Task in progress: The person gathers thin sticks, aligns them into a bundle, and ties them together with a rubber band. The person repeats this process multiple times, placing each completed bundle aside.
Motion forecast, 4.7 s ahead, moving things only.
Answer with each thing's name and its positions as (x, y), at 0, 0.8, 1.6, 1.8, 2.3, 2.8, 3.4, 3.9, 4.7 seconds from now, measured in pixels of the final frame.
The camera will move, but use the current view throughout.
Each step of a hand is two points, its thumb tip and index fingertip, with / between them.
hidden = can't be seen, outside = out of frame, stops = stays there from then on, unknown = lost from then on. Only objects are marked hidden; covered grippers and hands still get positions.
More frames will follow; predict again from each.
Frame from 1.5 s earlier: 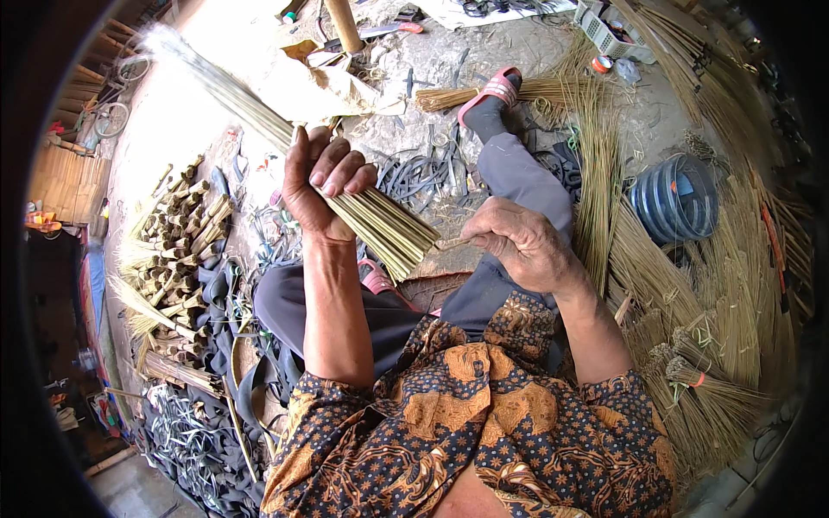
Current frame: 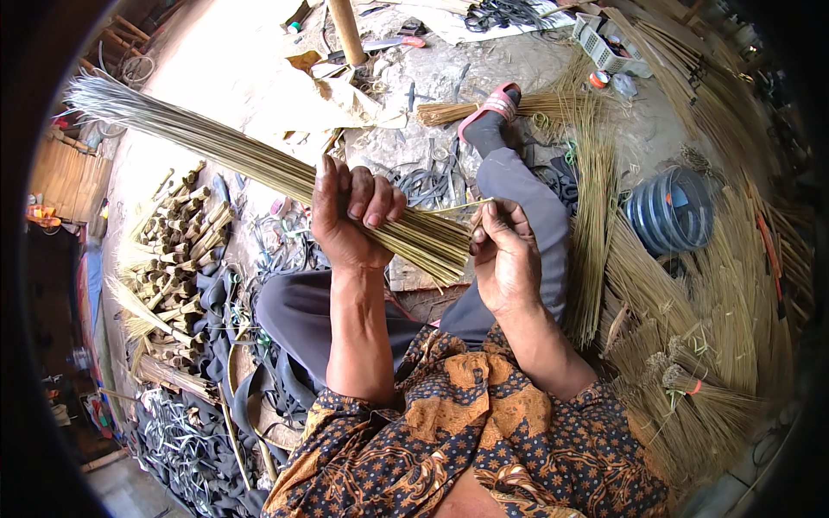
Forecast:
greenish stick bundle: (266, 166) (245, 170) (523, 87) (545, 61) (403, 70) (331, 93) (372, 70) (450, 76) (451, 75)
black rubber strip: hidden hidden hidden hidden (462, 220) hidden hidden (381, 150) (396, 173)
left hand: (315, 159)/(340, 193) (332, 161)/(342, 181) (485, 246)/(470, 239) (465, 230)/(450, 213) (378, 159)/(368, 156) (328, 171)/(320, 168) (337, 172)/(322, 171) (379, 173)/(362, 170) (390, 178)/(375, 171)
right hand: (494, 212)/(490, 209) (500, 186)/(432, 172) (468, 136)/(450, 129) (462, 130)/(451, 140) (448, 162)/(447, 168) (424, 218)/(422, 216) (428, 214)/(429, 215) (405, 173)/(394, 182) (415, 191)/(416, 206)

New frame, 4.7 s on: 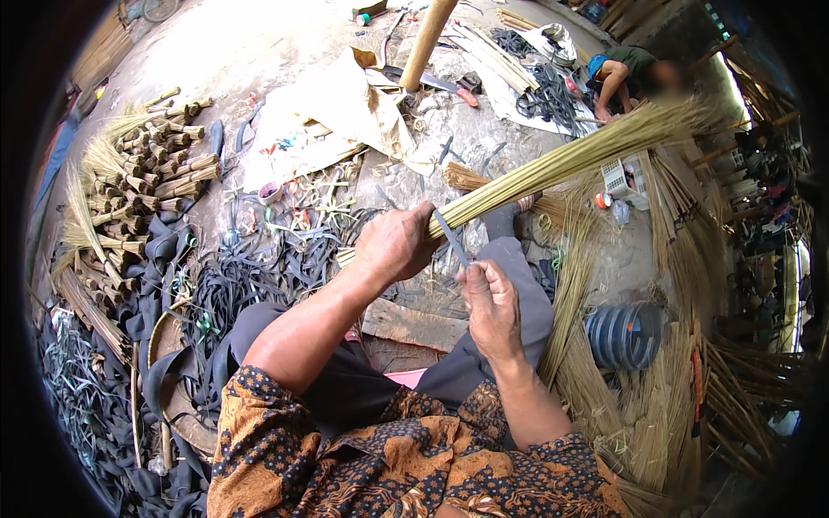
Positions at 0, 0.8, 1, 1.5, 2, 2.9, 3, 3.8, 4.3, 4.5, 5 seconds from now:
greenish stick bundle: (538, 175) (591, 264) (558, 203) (541, 193) (545, 171) (571, 188) (559, 176) (608, 211) (579, 226) (571, 211) (526, 155)
black rubber strip: (451, 237) (471, 299) (459, 258) (445, 242) (455, 245) (472, 241) (468, 240) (482, 263) (463, 254) (463, 248) (473, 225)
left hand: (437, 236)/(423, 222) (479, 342)/(476, 330) (459, 281)/(446, 262) (433, 252)/(426, 240) (452, 265)/(444, 255) (469, 260)/(442, 250) (465, 253)/(437, 246) (492, 278)/(485, 268) (467, 273)/(459, 249) (467, 263)/(445, 242) (477, 230)/(471, 226)
right hand: (474, 267)/(460, 277) (470, 276)/(466, 261) (479, 271)/(481, 265) (453, 241)/(450, 244) (475, 279)/(467, 287) (485, 260)/(472, 259) (486, 268)/(476, 274) (509, 271)/(506, 261) (481, 254)/(488, 247) (478, 264)/(486, 259) (485, 249)/(493, 247)

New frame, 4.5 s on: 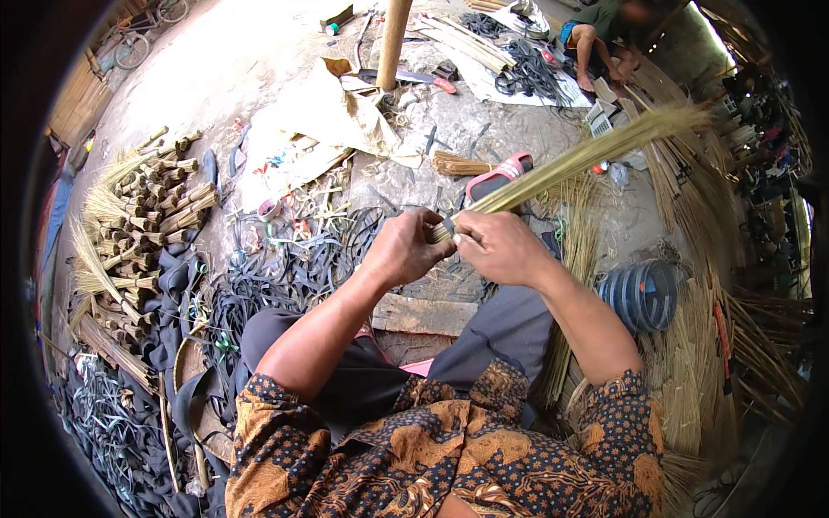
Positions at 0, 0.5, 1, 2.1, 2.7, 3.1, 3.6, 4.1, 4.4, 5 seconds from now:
greenish stick bundle: (551, 175) (492, 127) (476, 109) (501, 101) (457, 88) (456, 126) (430, 162) (350, 158) (368, 139) (232, 152)
black rubber strip: (448, 228) (450, 204) (444, 190) (463, 200) (467, 195) (477, 276) (446, 277) (430, 277) hidden hidden
left hand: (454, 243)/(432, 226) (455, 208)/(451, 206) (447, 196)/(446, 191) (453, 194)/(455, 181) (469, 172)/(459, 152) (494, 168)/(492, 185) (479, 247)/(461, 268) (443, 263)/(432, 276) (452, 230)/(448, 247) (313, 217)/(312, 223)
right hand: (464, 242)/(471, 236) (466, 225)/(474, 222) (461, 203)/(471, 193) (472, 216)/(484, 207) (432, 253)/(449, 226) (456, 350)/(452, 337) (535, 281)/(528, 269) (481, 304)/(499, 278) (435, 311)/(439, 287) (475, 284)/(462, 269)

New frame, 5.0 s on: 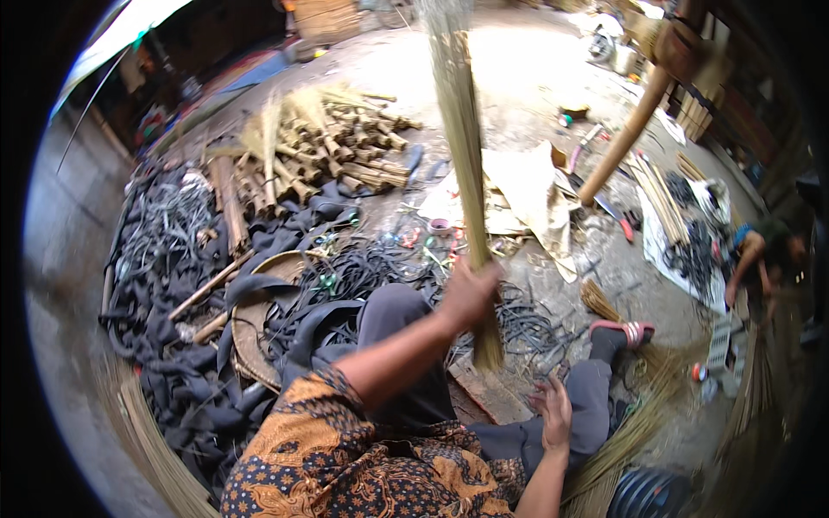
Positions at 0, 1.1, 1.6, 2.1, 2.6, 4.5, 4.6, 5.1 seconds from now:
brown stick bundle: hidden hidden outside outside outside (679, 407) (677, 400) (689, 382)
left hand: (490, 258)/(483, 261) (498, 247)/(490, 246) (551, 277)/(543, 276) (556, 280)/(547, 280) (554, 279)/(544, 278) (649, 452)/(648, 449) (653, 437)/(650, 436) (679, 433)/(664, 437)
right hand: (551, 393)/(550, 377) (575, 514)/outside outside outside outside (578, 501)/(573, 496) (559, 498)/(560, 499) (564, 455)/(587, 456)

